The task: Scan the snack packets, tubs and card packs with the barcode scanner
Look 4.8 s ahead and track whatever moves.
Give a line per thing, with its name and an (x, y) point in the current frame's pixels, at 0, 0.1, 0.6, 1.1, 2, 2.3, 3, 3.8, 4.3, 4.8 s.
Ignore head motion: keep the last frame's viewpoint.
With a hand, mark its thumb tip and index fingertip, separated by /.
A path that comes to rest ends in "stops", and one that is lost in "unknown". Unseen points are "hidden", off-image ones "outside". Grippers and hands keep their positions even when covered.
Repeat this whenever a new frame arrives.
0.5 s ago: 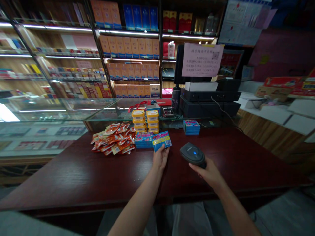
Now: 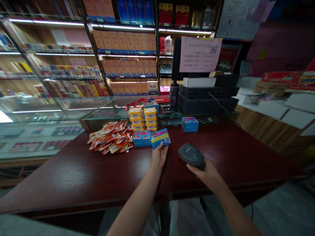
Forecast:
black barcode scanner: (191, 153) (190, 154) (181, 146) (184, 145) (183, 146) (182, 148) (183, 148) (185, 144) (187, 142) (185, 144)
blue card pack: (160, 138) (160, 138) (160, 138) (146, 130) (141, 133) stops
blue card pack: (190, 120) (190, 120) (190, 120) (190, 120) (190, 120) (190, 120) (191, 120) (160, 134) stops
left hand: (163, 142)/(160, 138) (163, 142)/(159, 138) (163, 141)/(159, 140) (143, 133)/(148, 130) (158, 135)/(160, 131) (182, 127)/(184, 124) (185, 122)/(186, 123) (165, 138)/(160, 137) stops

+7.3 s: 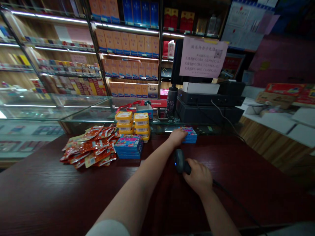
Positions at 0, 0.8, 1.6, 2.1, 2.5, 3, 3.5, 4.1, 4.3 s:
blue card pack: (188, 131) (157, 141) (149, 146) (149, 146) (157, 147) (130, 138) (126, 144) stops
left hand: (184, 140)/(187, 136) (161, 147)/(156, 146) (156, 151)/(151, 149) (156, 152)/(151, 149) (160, 152)/(157, 150) (124, 141)/(130, 136) (125, 151)/(126, 147) (136, 146)/(138, 142) (159, 147)/(163, 143)
right hand: (187, 171)/(186, 163) (187, 171)/(186, 164) (177, 170)/(178, 161) (182, 168)/(184, 163) (186, 170)/(185, 163) stops

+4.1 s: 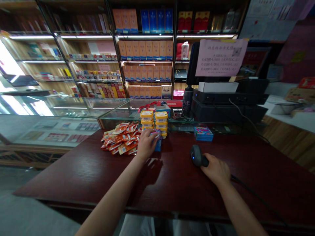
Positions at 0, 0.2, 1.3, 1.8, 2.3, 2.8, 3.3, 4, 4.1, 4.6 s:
blue card pack: (204, 130) (204, 130) (194, 127) (172, 139) (170, 138) (170, 138) (174, 137) (152, 132) stops
left hand: (159, 138)/(161, 135) (178, 139)/(181, 136) (188, 133)/(188, 133) (178, 144)/(174, 142) (176, 144)/(173, 142) (177, 144)/(172, 142) (179, 142)/(176, 141) (146, 134)/(148, 132) (148, 138)/(149, 134) (151, 135)/(150, 135)

